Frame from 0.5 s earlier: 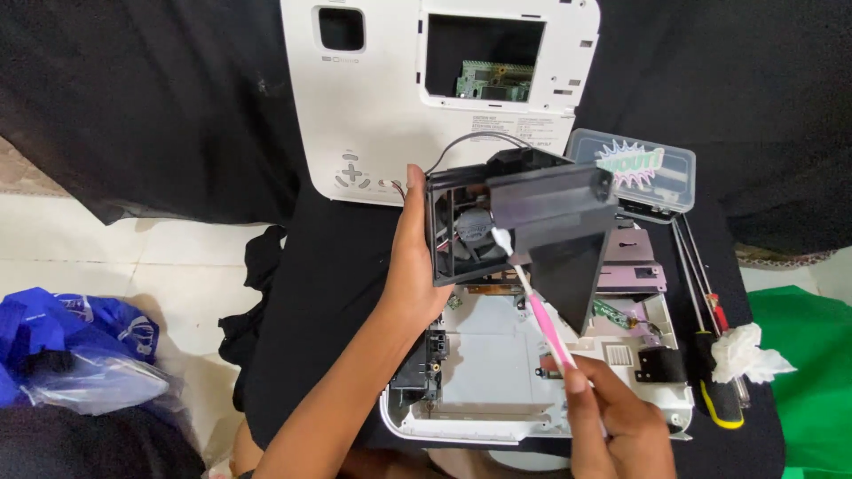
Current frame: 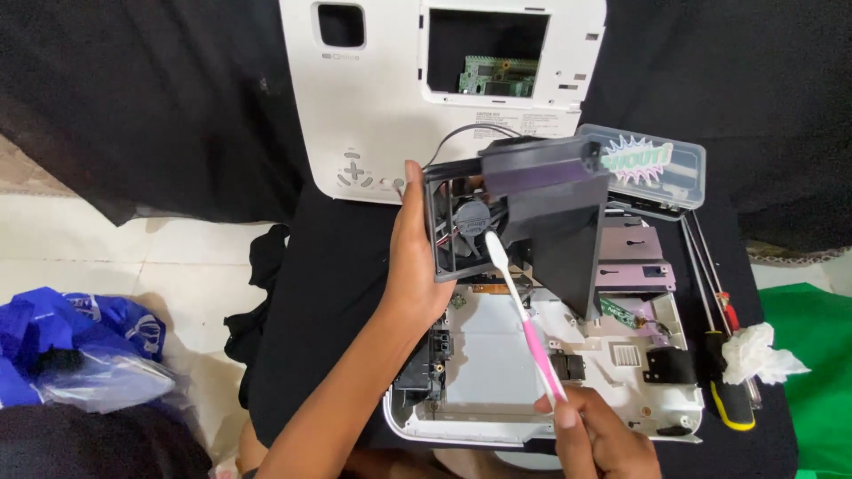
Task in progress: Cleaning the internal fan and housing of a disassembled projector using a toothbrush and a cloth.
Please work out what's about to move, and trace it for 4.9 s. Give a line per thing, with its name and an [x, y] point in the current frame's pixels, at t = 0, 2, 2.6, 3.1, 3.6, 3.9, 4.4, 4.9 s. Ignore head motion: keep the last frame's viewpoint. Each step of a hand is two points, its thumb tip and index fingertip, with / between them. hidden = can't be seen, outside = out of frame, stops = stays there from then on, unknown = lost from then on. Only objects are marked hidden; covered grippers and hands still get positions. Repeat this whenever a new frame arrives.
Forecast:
black fan with plastic duct housing: [516, 217] [522, 226] [529, 230] [538, 230] [542, 237] [539, 234] [533, 226] [527, 221]
crumpled white cleaning cloth: [759, 357] [759, 357] [764, 346] [519, 295] [502, 256] [511, 247] [519, 236] [530, 229]
left hand: [412, 169]/[462, 170] [437, 172]/[477, 189] [441, 173]/[479, 197] [445, 171]/[479, 193] [444, 174]/[461, 217] [438, 176]/[459, 180] [436, 169]/[477, 183] [430, 172]/[443, 176]

